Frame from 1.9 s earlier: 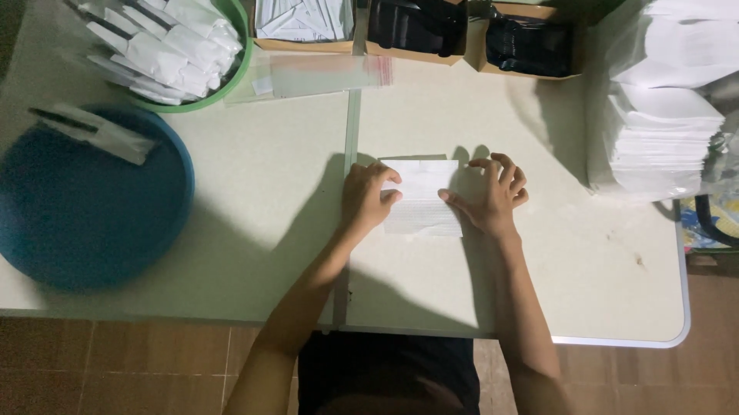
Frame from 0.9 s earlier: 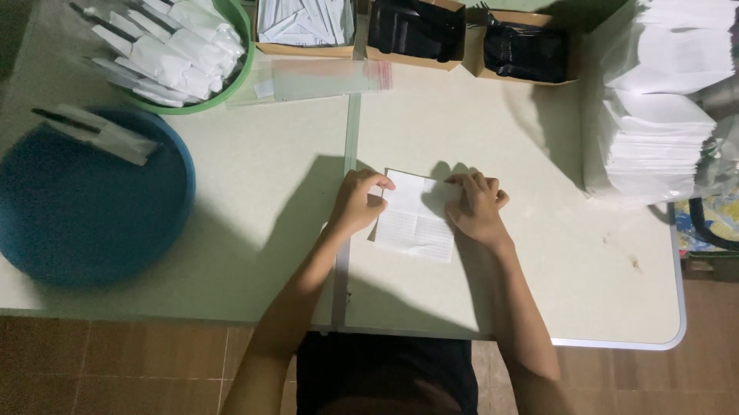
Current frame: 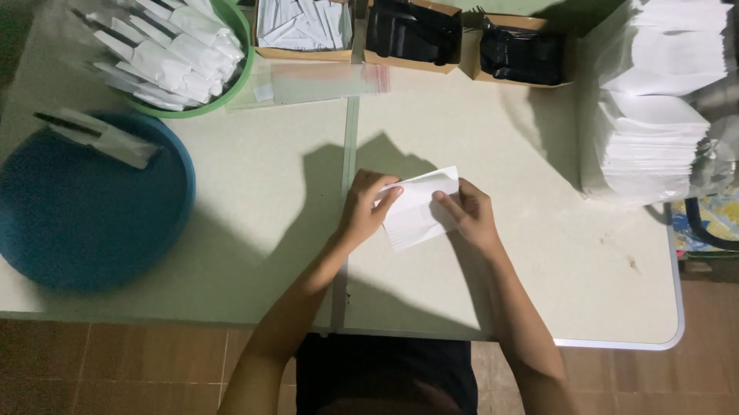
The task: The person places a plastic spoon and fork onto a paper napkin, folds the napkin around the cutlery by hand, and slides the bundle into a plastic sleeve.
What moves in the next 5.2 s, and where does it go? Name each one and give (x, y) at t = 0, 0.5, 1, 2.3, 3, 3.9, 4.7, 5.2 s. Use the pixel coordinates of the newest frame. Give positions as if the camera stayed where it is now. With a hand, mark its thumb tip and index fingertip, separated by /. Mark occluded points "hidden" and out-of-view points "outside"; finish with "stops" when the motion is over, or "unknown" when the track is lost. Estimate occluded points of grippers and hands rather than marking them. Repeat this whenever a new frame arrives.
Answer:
white paper napkin: (420, 209) (419, 167) (417, 168) (417, 169) stops
left hand: (401, 191)/(399, 182) (397, 202)/(409, 194) (388, 206)/(386, 207) (386, 195)/(380, 198) (397, 204)/(410, 206) (396, 208)/(415, 205) (398, 202)/(408, 190) (372, 180)/(378, 170)
right hand: (437, 200)/(439, 188) (425, 202)/(414, 190) (418, 204)/(418, 198) (443, 199)/(452, 196) (446, 195)/(459, 191) (430, 199)/(461, 182) (418, 197)/(426, 190) (420, 201)/(429, 190)

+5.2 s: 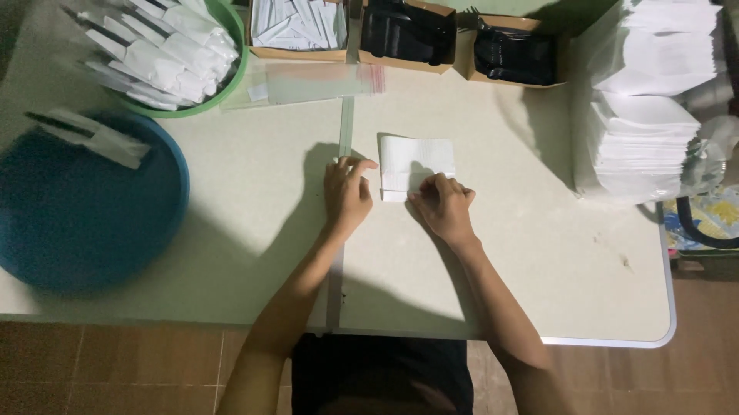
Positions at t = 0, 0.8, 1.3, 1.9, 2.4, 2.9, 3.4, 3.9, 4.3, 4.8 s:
white paper napkin: (417, 171) (404, 197) (416, 223) (417, 225) (416, 226) (422, 224) (425, 224) (424, 223) (421, 217) (427, 190)
left hand: (366, 179)/(373, 169) (372, 190)/(368, 183) (400, 201)/(398, 195) (384, 203)/(392, 193) (391, 208)/(398, 208) (396, 207)/(408, 201) (400, 210)/(414, 202) (398, 210)/(413, 201) (390, 203)/(406, 195) (398, 219)/(400, 214)
right hand: (415, 200)/(423, 189) (411, 228)/(413, 216) (416, 199)/(419, 190) (424, 201)/(419, 197) (428, 204)/(419, 203) (448, 199)/(439, 199) (456, 199)/(445, 198) (449, 200)/(427, 200) (479, 191)/(470, 187) (423, 212)/(428, 200)

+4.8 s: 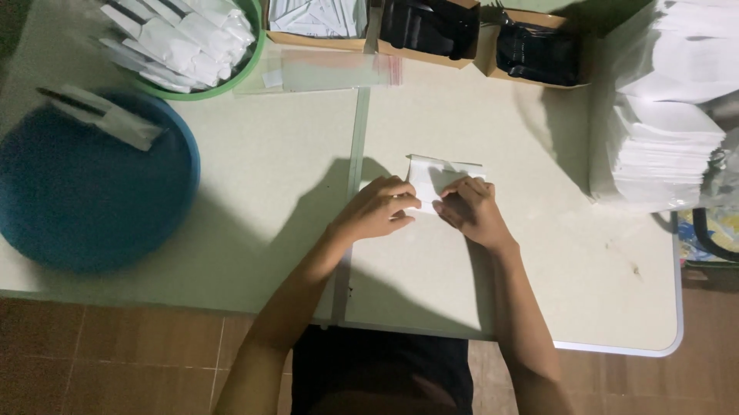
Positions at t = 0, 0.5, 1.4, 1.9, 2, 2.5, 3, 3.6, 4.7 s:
white paper napkin: (443, 187) (446, 185) (431, 197) (426, 215) (426, 216) (429, 218) (427, 214) (426, 218) (444, 184)
left hand: (411, 215)/(414, 210) (413, 199)/(407, 207) (400, 173)/(409, 164) (407, 204)/(415, 211) (410, 209)/(415, 213) (404, 216)/(415, 211) (416, 204)/(417, 198) (410, 211)/(407, 207) (423, 199)/(424, 178)
right hand: (438, 209)/(444, 197) (438, 207)/(440, 198) (429, 225)/(425, 219) (437, 221)/(430, 219) (436, 220)/(431, 222) (444, 224)/(434, 222) (439, 204)/(439, 200) (430, 207)/(434, 202) (463, 200)/(472, 183)

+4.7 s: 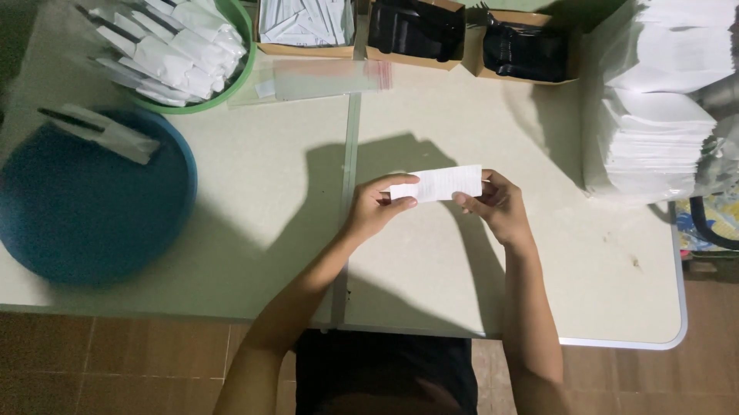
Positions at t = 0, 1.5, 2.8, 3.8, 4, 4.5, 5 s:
white paper napkin: (436, 184) (397, 169) (378, 165) (403, 182) (416, 176) (403, 193) (395, 183)
black plastic spoon: hidden hidden (420, 170) (415, 197) (426, 190) (420, 206) (414, 221)
left hand: (416, 200)/(416, 180) (373, 173)/(362, 143) (356, 149)/(359, 150) (410, 179)/(406, 172) (406, 184)/(372, 155) (395, 185)/(386, 179) (382, 175)/(378, 174)
right hand: (456, 200)/(464, 183) (455, 42)/(457, 34) (442, 192)/(443, 183) (425, 212)/(425, 201) (435, 209)/(439, 202) (411, 223)/(411, 227) (480, 80)/(483, 78)

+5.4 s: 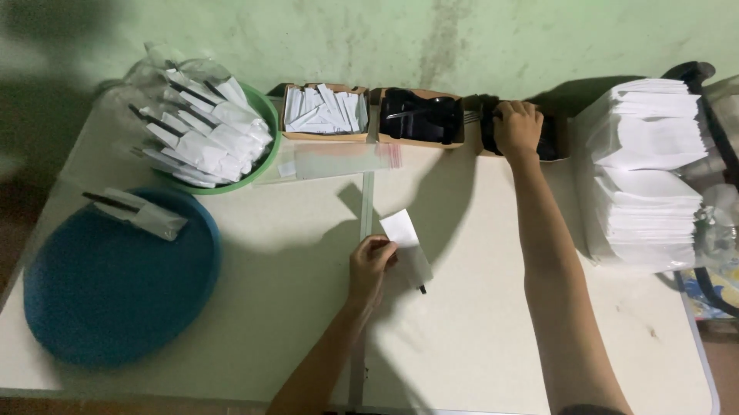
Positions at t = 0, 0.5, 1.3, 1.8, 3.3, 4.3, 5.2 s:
white paper napkin: (406, 247) (410, 249) (421, 260) (421, 257) (413, 254) (385, 235) (405, 253)
black plastic spoon: (421, 288) (421, 294) (440, 301) (446, 298) hidden (421, 264) (436, 296)
black plastic fork: hidden (492, 137) (443, 275) (441, 278) (430, 278) (395, 250) (411, 274)
clear plastic sleeve: hidden hidden hidden hidden hidden (339, 160) (416, 235)
left hand: (396, 244)/(392, 242) (390, 245)/(375, 212) (407, 257)/(413, 241) (418, 265)/(411, 242) (415, 255)/(407, 243) (369, 227)/(372, 228) (392, 238)/(392, 231)
right hand: (496, 119)/(499, 110) (501, 154)/(500, 138) (457, 284)/(445, 273) (457, 294)/(446, 280) (433, 286)/(435, 281) (387, 164)/(386, 161) (443, 255)/(441, 256)

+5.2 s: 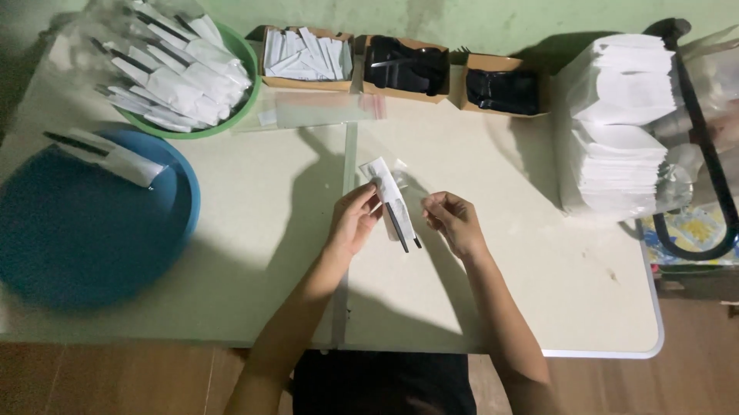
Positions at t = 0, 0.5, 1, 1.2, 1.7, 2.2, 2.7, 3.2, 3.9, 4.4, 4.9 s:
white paper napkin: (388, 201) (391, 205) (407, 225) (412, 226) (411, 227) (404, 219) (400, 212) (405, 220) (424, 233) (420, 231) (417, 239)
black plastic spoon: (417, 242) (416, 250) (414, 275) (420, 273) (418, 267) (418, 267) (421, 258) (411, 263) (451, 271) hidden hidden
black plastic fork: (394, 221) (396, 228) (402, 247) (409, 248) (407, 244) (404, 242) (405, 235) (402, 240) (435, 250) (434, 248) (436, 254)
clear plastic sleeve: (400, 182) (404, 185) (394, 175) (394, 169) (396, 170) (388, 178) (388, 168) (390, 176) (384, 175) (394, 182) (400, 185)
left hand: (376, 186)/(376, 180) (381, 192)/(380, 188) (401, 207)/(399, 202) (408, 208)/(408, 204) (407, 206)/(404, 202) (395, 202)/(396, 200) (389, 196)/(389, 193) (401, 202)/(399, 198) (391, 207)/(384, 201) (390, 200)/(389, 188) (399, 207)/(401, 191)
right hand: (425, 201)/(423, 204) (426, 202)/(429, 209) (427, 198)/(430, 207) (421, 199)/(422, 207) (428, 206)/(436, 209) (411, 223)/(418, 219) (423, 209)/(417, 203) (425, 241)/(405, 209) (416, 226)/(407, 213) (414, 224)/(407, 209) (411, 234)/(403, 213)

